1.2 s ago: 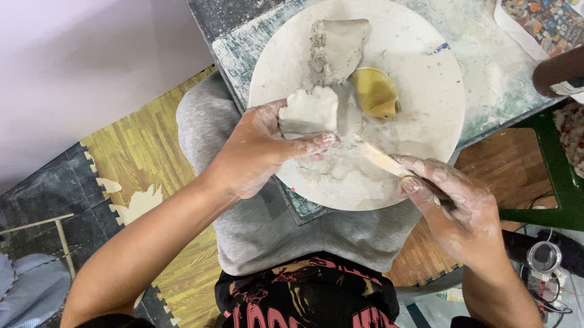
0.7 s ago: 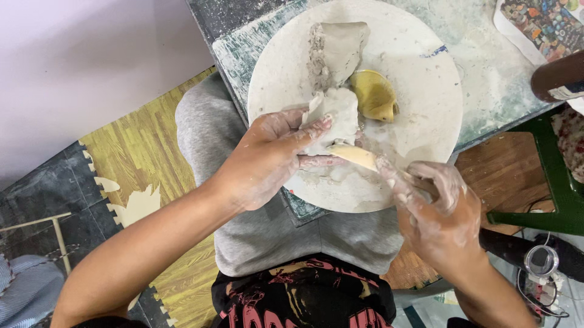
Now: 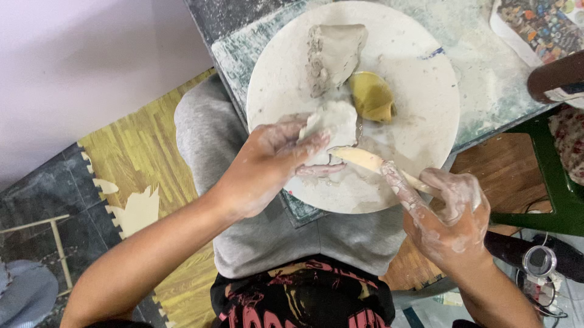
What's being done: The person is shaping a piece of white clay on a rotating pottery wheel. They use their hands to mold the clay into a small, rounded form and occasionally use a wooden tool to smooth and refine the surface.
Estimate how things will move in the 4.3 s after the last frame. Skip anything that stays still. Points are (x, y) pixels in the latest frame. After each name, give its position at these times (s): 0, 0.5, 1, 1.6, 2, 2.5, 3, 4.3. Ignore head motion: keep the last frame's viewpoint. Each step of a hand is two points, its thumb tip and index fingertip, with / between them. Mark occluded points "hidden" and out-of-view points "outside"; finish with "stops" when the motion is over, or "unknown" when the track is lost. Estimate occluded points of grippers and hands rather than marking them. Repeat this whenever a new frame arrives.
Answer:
flattened white clay piece: (329, 130) (330, 138) (325, 131) (331, 129) (329, 124) (322, 123) (320, 124) (352, 168)
wooden modeling tool: (383, 168) (388, 175) (385, 169) (383, 170) (370, 171) (370, 169) (365, 166) (397, 167)
left hand: (321, 143)/(335, 131) (333, 166)/(343, 139) (333, 165)/(335, 133) (324, 140)/(338, 129) (307, 136)/(328, 120) (299, 134)/(317, 111) (302, 133)/(319, 106) (359, 177)/(370, 168)
right hand: (418, 201)/(396, 181) (396, 203)/(399, 180) (388, 185)/(378, 163) (384, 181)/(378, 171) (374, 184)/(364, 184) (372, 172)/(366, 193) (372, 171)/(355, 184) (417, 156)/(368, 163)

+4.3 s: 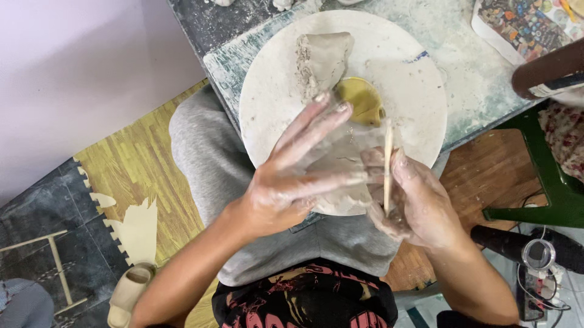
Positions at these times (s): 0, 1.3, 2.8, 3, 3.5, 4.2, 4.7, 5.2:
flattened white clay piece: (341, 173) (356, 158) (332, 146) (327, 140) (326, 139) (319, 129) (312, 127) (305, 131)
wooden modeling tool: (388, 169) (417, 162) (395, 172) (381, 171) (381, 174) (374, 145) (370, 149) (346, 164)
left hand: (349, 181)/(358, 172) (360, 185)/(368, 113) (326, 147)/(325, 123) (324, 147)/(330, 111) (324, 139)/(333, 121) (312, 132)/(324, 111) (303, 143)/(303, 110) (300, 150)/(289, 118)
right hand: (406, 158)/(360, 167) (419, 159)/(407, 155) (388, 182)/(399, 159) (392, 185)/(381, 175) (397, 193)/(379, 181) (398, 160)/(374, 140) (382, 168)/(371, 145) (355, 194)/(346, 155)

